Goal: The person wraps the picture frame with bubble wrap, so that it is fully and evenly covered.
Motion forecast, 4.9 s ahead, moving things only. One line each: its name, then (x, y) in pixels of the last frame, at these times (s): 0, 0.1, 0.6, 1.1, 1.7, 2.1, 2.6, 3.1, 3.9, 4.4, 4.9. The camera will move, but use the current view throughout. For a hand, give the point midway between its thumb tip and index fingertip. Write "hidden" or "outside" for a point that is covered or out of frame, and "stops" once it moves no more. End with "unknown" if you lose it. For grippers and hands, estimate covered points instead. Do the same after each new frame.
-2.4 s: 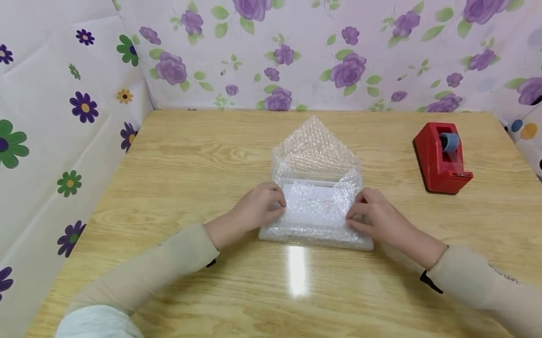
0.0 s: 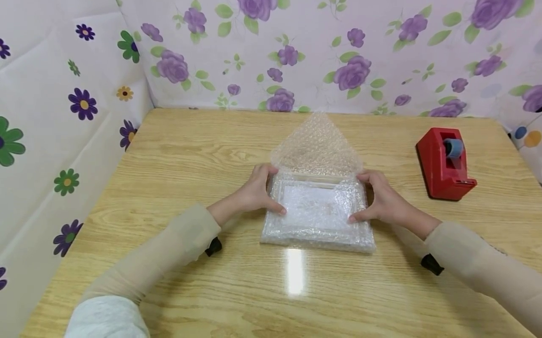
clear bubble wrap sheet: (318, 193) (318, 194) (318, 194) (318, 196) (318, 201) (318, 203) (318, 203) (318, 204) (319, 200) (318, 204) (319, 208)
left hand: (278, 190) (279, 190) (279, 189) (295, 218) (321, 233) (320, 231) (322, 234) (322, 235) (322, 234) (317, 229) (315, 226)
right hand: (348, 198) (348, 198) (349, 192) (346, 191) (344, 195) (329, 178) (330, 177) (313, 175) (315, 142) (317, 161) (316, 198)

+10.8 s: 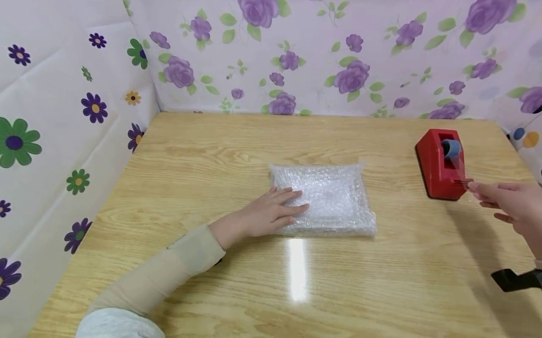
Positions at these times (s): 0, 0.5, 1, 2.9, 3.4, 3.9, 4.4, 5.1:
strip of clear tape: hidden hidden (464, 194) (458, 183) (455, 189) (452, 196) (445, 199) (398, 208)

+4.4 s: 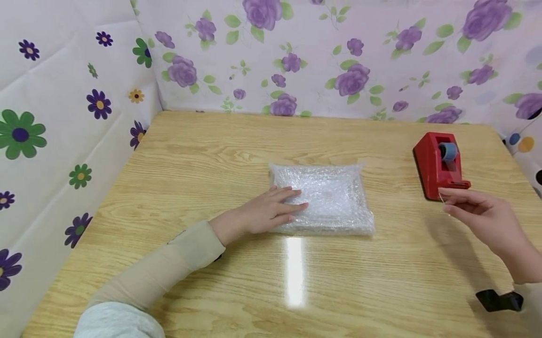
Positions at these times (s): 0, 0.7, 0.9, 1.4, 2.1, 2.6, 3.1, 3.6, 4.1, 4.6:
strip of clear tape: (442, 199) (397, 207) (381, 208) (345, 215) (316, 225) (321, 223) stops
right hand: (433, 197) (390, 194) (375, 196) (341, 212) (314, 219) (314, 215) (313, 213) (313, 213) (311, 215) (318, 220)

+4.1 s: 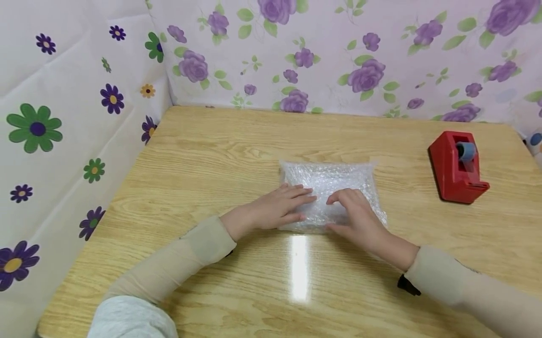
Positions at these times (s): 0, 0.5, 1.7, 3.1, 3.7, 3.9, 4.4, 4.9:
strip of clear tape: (329, 217) (333, 220) (331, 206) (325, 202) (325, 195) (322, 195) hidden hidden
left hand: (307, 207) (306, 208) (316, 218) (321, 221) (321, 219) (320, 219) (317, 217) unknown
right hand: (323, 213) (330, 220) (326, 195) (322, 196) (323, 188) (322, 191) (325, 202) unknown

